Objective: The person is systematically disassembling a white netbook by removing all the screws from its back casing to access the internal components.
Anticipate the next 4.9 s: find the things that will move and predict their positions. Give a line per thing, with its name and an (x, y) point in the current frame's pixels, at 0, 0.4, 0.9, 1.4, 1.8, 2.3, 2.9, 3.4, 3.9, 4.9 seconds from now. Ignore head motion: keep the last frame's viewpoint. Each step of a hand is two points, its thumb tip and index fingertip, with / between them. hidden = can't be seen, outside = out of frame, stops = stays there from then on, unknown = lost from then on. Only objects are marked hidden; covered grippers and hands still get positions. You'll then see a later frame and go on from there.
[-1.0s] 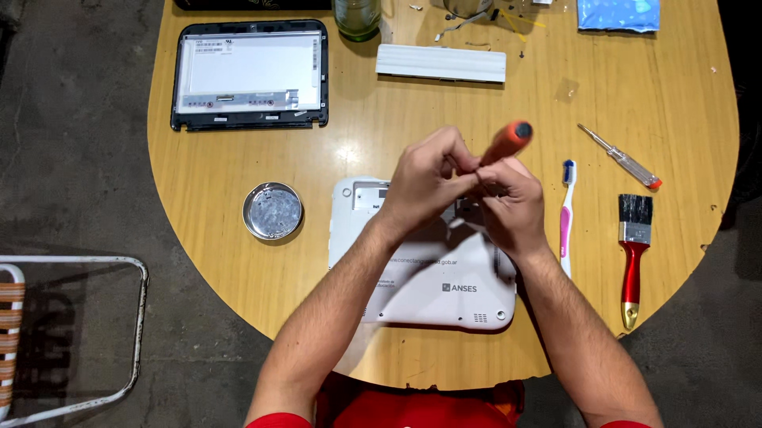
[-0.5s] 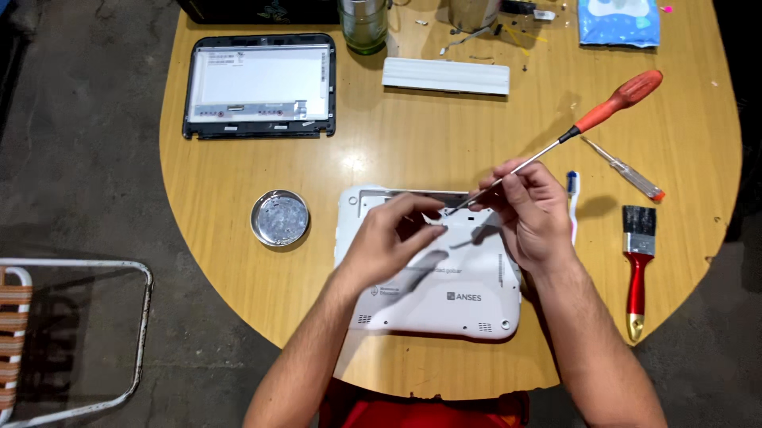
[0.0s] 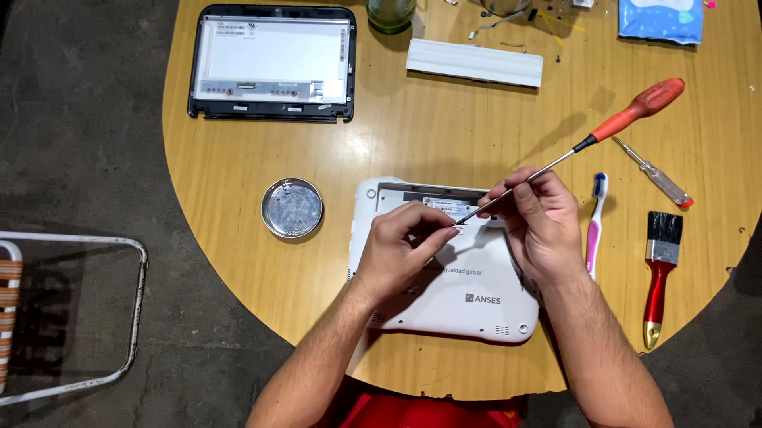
long screwdriver with orange handle: (571, 151) (569, 153) (568, 154) (551, 163) (541, 170) (532, 189) (532, 194) (530, 195) (530, 194) (541, 172)
tiny metal screw: (455, 225) (457, 223) (456, 224) (366, 215) (299, 209) (219, 201) (219, 201) (219, 201) hidden hidden
left hand: (453, 231)/(453, 221) (454, 232)/(455, 222) (455, 229)/(455, 225) (321, 196)/(321, 195) (274, 187)/(268, 187) (235, 231)/(236, 233) (287, 243)/(285, 227) (273, 238)/(261, 221) (273, 246)/(271, 221) (267, 242)/(264, 225)
right hand: (519, 184)/(511, 181) (522, 183)/(513, 180) (520, 184)/(512, 182) (504, 198)/(497, 194) (494, 207)/(487, 202) (501, 219)/(494, 217) (507, 220)/(499, 218) (504, 219)/(497, 219) (504, 221)/(496, 220) (498, 207)/(496, 203)

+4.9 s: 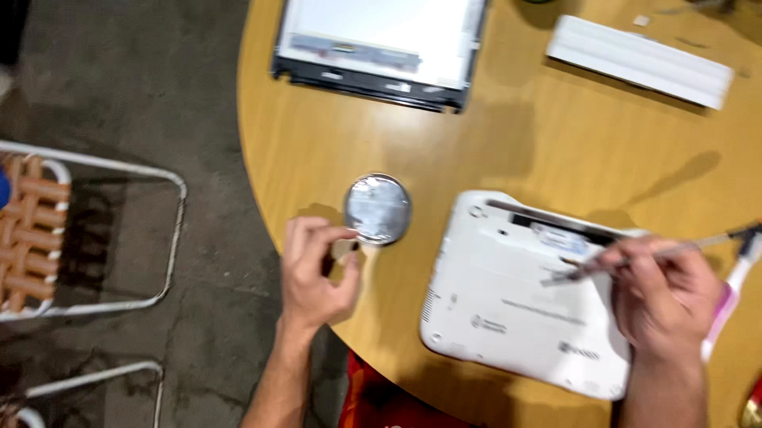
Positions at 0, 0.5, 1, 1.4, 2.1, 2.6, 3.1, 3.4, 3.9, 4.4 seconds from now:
long screwdriver with orange handle: (719, 239) outside outside (677, 350) (674, 314) (712, 328) (731, 338) stops
left hand: (354, 255)/(354, 237) (389, 399)/outside outside (549, 383)/(577, 361) (477, 290)/(462, 260) (447, 324)/(432, 277) (484, 306)/(477, 259) (513, 261)/(511, 229) (498, 221)/(534, 192) (485, 226)/(511, 205)
right hand: (637, 265)/(635, 258) (717, 384)/(713, 365) (708, 414)/(707, 393) (652, 397)/(648, 366) (648, 354)/(671, 337) (685, 359)/(699, 355) (616, 337)/(654, 305) (601, 299)/(638, 268) (649, 253)/(656, 235) (646, 265)/(658, 233)

